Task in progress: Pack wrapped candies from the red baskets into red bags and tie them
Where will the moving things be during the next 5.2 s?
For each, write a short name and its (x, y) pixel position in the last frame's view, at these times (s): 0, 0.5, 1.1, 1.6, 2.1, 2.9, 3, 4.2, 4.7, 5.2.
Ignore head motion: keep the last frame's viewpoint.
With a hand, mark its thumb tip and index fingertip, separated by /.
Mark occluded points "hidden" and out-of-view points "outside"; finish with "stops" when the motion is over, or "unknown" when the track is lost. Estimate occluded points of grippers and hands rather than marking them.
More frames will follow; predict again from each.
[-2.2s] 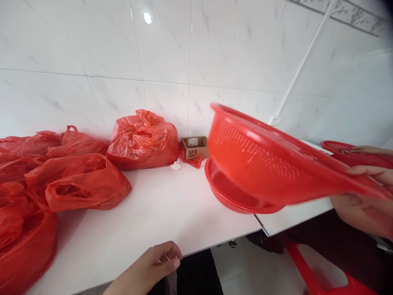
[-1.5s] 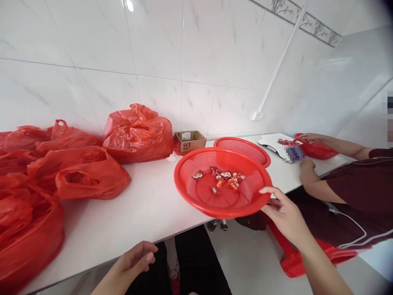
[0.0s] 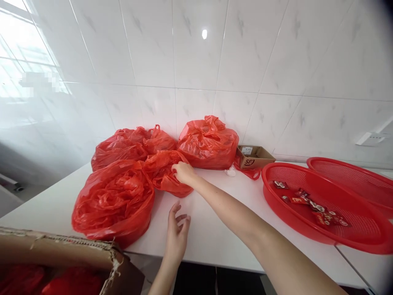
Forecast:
red bag of spare bags: (169, 173) (176, 181) (181, 178) (169, 172) stops
small red plastic bag: hidden hidden hidden (217, 191) (239, 224) (243, 237) (245, 243) (245, 237) (236, 235) (243, 238)
left hand: (186, 215)/(179, 205) (188, 206)/(186, 207) (195, 200)/(191, 186) (209, 195)/(208, 187) (235, 236)/(228, 224) (224, 232)/(221, 217) (217, 223)/(218, 220) (210, 220)/(205, 208) (206, 224)/(200, 209) (218, 227)/(219, 214)
right hand: (174, 174)/(172, 171) (181, 170)/(177, 172) (182, 163)/(186, 167) (221, 194)/(214, 193) (251, 231)/(243, 239) (274, 237)/(269, 236) (287, 239)/(279, 232) (251, 252)/(237, 249) (272, 254)/(251, 233) (260, 243)/(246, 228)

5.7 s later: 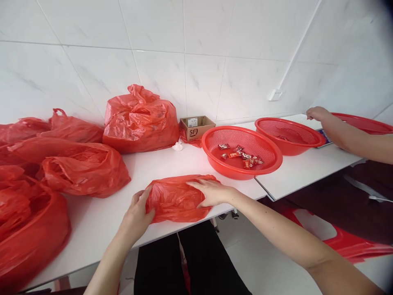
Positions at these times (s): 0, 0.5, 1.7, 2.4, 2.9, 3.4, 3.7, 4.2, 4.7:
small red plastic bag: (181, 198) (194, 206) (187, 201) (182, 205) (189, 202) (190, 202) (190, 199) (190, 203) (187, 200)
handful of wrapped candies: (250, 161) (252, 161) (247, 157) (190, 191) (196, 200) stops
handful of wrapped candies: hidden hidden hidden (229, 156) (229, 156) (229, 155) (225, 153) (184, 184) (178, 200)
left hand: (152, 208)/(153, 186) (160, 201)/(164, 190) (159, 197)/(156, 183) (161, 206)/(157, 187) (164, 203)/(159, 185) (171, 199)/(162, 184) (168, 198)/(161, 183) (169, 195)/(159, 181) (164, 197)/(156, 183)
right hand: (200, 212)/(186, 185) (246, 166)/(239, 156) (245, 163)/(247, 159) (195, 199)/(196, 193) (214, 149)/(212, 148) (230, 162)/(226, 156) (223, 158)/(221, 154) (180, 192)/(174, 186) (233, 158)/(229, 145)

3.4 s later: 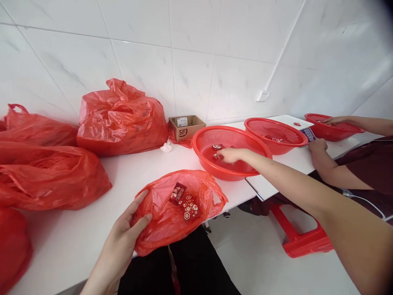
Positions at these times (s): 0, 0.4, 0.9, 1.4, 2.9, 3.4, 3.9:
handful of wrapped candies: (219, 156) (215, 153) (171, 189) (165, 206) stops
handful of wrapped candies: hidden hidden (223, 150) (223, 150) (223, 150) (223, 155) (192, 160)
left hand: (155, 209)/(146, 190) (151, 208)/(144, 190) (152, 205)/(143, 187) (147, 207)/(138, 190) (148, 201)/(137, 186) (149, 203)/(139, 187) (149, 208)/(136, 189)
right hand: (220, 162)/(216, 156) (213, 159)/(211, 154) (167, 199)/(160, 192) (223, 158)/(219, 144) (228, 158)/(214, 144) (222, 161)/(217, 153) (190, 165)/(187, 160)

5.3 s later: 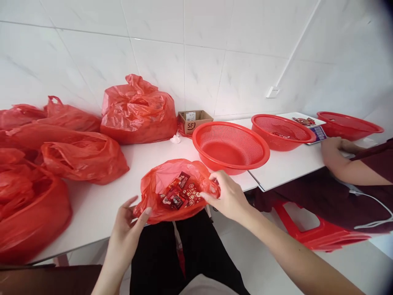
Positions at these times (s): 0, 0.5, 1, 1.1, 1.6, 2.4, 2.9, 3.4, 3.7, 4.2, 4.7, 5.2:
small red plastic bag: (177, 193) (175, 198) (151, 243) (146, 229) (135, 183) (152, 180) (158, 172) (160, 175) (157, 178) (164, 188) (165, 193) (164, 187)
right hand: (205, 193)/(210, 183) (228, 122)/(230, 115) (184, 135)/(177, 123) (153, 133)/(141, 118) (143, 140)/(144, 134) (150, 139)/(148, 150) (162, 139)/(166, 147) (151, 137)/(152, 130) (163, 174)/(163, 174) (181, 170)/(181, 176) (172, 183)/(168, 174) (163, 183)/(163, 167)

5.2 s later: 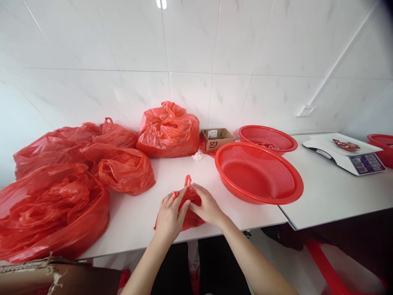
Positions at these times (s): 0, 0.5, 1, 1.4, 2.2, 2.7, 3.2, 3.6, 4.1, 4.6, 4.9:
small red plastic bag: (187, 209) (181, 219) (182, 211) (173, 233) (189, 215) (192, 222) (192, 232) (187, 231) (185, 210) (178, 227) (179, 218)
left hand: (186, 202)/(188, 191) (178, 223)/(183, 208) (185, 234)/(191, 223) (166, 200)/(168, 179) (183, 213)/(185, 213) (192, 208)/(194, 200) (193, 199)/(192, 212) (189, 198)/(187, 212) (182, 202)/(184, 200) (178, 200)/(174, 198) (177, 202)/(178, 196)
right hand: (187, 204)/(187, 187) (177, 211)/(178, 203) (181, 174)/(186, 174) (168, 212)/(169, 207) (185, 176)/(187, 186) (184, 180)/(184, 192) (196, 166)/(195, 153) (167, 189)/(167, 167) (187, 199)/(183, 190) (183, 215)/(184, 214) (185, 200)/(184, 198)

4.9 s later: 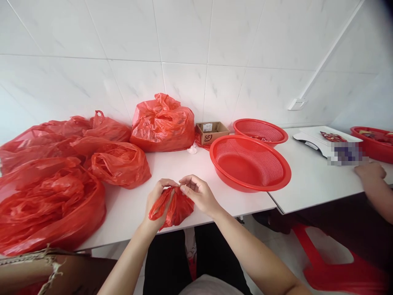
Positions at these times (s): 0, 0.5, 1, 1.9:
small red plastic bag: (175, 206) (177, 209) (176, 214) (170, 218)
left hand: (173, 192)/(173, 186) (174, 194)/(174, 192) (176, 196)/(174, 196) (174, 190)/(175, 195)
right hand: (180, 189)/(179, 188) (181, 199)/(181, 197) (180, 194)/(181, 196) (173, 202)/(178, 212)

